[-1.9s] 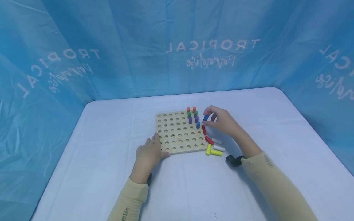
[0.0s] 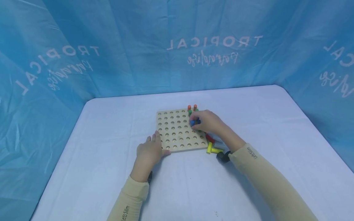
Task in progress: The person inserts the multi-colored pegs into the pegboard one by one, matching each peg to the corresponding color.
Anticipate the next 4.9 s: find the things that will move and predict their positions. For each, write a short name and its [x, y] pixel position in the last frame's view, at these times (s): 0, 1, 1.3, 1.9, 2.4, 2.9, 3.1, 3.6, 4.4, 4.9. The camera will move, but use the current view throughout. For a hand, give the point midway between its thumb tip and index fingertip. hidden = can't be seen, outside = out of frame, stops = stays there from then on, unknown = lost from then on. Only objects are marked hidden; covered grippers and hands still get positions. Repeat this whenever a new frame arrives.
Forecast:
white peg: [218, 140] [218, 140] [218, 140] [216, 138] [211, 130] [204, 124] [202, 125] [200, 128] stops
right hand: [191, 126] [206, 127] [213, 138] [216, 141] [211, 132] [203, 126] [201, 127] [201, 130] [201, 132] [209, 134]

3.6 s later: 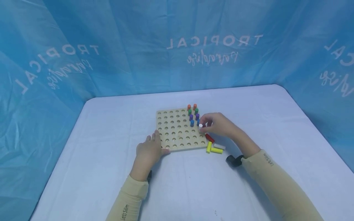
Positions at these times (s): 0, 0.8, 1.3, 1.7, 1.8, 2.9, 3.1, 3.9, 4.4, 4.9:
white peg: [220, 146] [220, 146] [220, 146] [217, 145] [217, 146] [210, 128] [208, 125] [195, 125] [193, 127] [193, 128]
right hand: [201, 130] [201, 131] [208, 133] [217, 146] [218, 146] [210, 130] [207, 128] [195, 127] [194, 129] [194, 130]

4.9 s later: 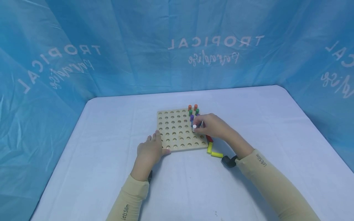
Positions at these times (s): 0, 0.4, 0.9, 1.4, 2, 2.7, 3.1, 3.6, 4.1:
yellow peg: [210, 148] [210, 148] [210, 148] [210, 148] [210, 148] [212, 145] [210, 137] [203, 131] [204, 132]
right hand: [195, 131] [194, 132] [196, 130] [207, 135] [210, 148] [211, 148] [210, 140] [204, 133] [204, 133]

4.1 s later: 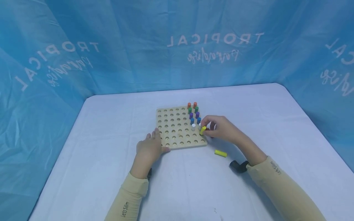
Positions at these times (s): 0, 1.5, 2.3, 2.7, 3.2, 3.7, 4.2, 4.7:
yellow peg: [221, 153] [221, 153] [221, 153] [221, 151] [213, 139] [203, 129] [195, 129] [195, 131]
right hand: [203, 131] [202, 135] [218, 151] [219, 154] [213, 143] [202, 132] [195, 132] [195, 134]

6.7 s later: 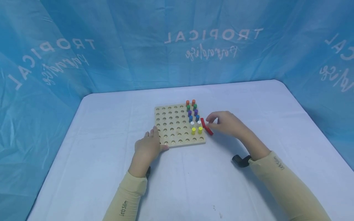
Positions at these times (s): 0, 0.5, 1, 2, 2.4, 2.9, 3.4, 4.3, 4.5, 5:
red peg: [209, 131] [208, 128] [207, 123] [196, 132] [196, 135] [195, 137] stops
right hand: [207, 125] [208, 131] [208, 127] [197, 135] [196, 139] [196, 141] [196, 141] [206, 121] stops

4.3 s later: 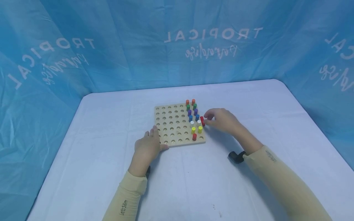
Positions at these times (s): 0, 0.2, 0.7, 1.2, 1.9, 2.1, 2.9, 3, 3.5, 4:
red peg: [202, 121] [203, 121] [203, 120] [203, 121] [205, 118] [206, 118] [202, 132] stops
right hand: [206, 121] [205, 121] [204, 122] [205, 122] [205, 121] [205, 122] [202, 136] stops

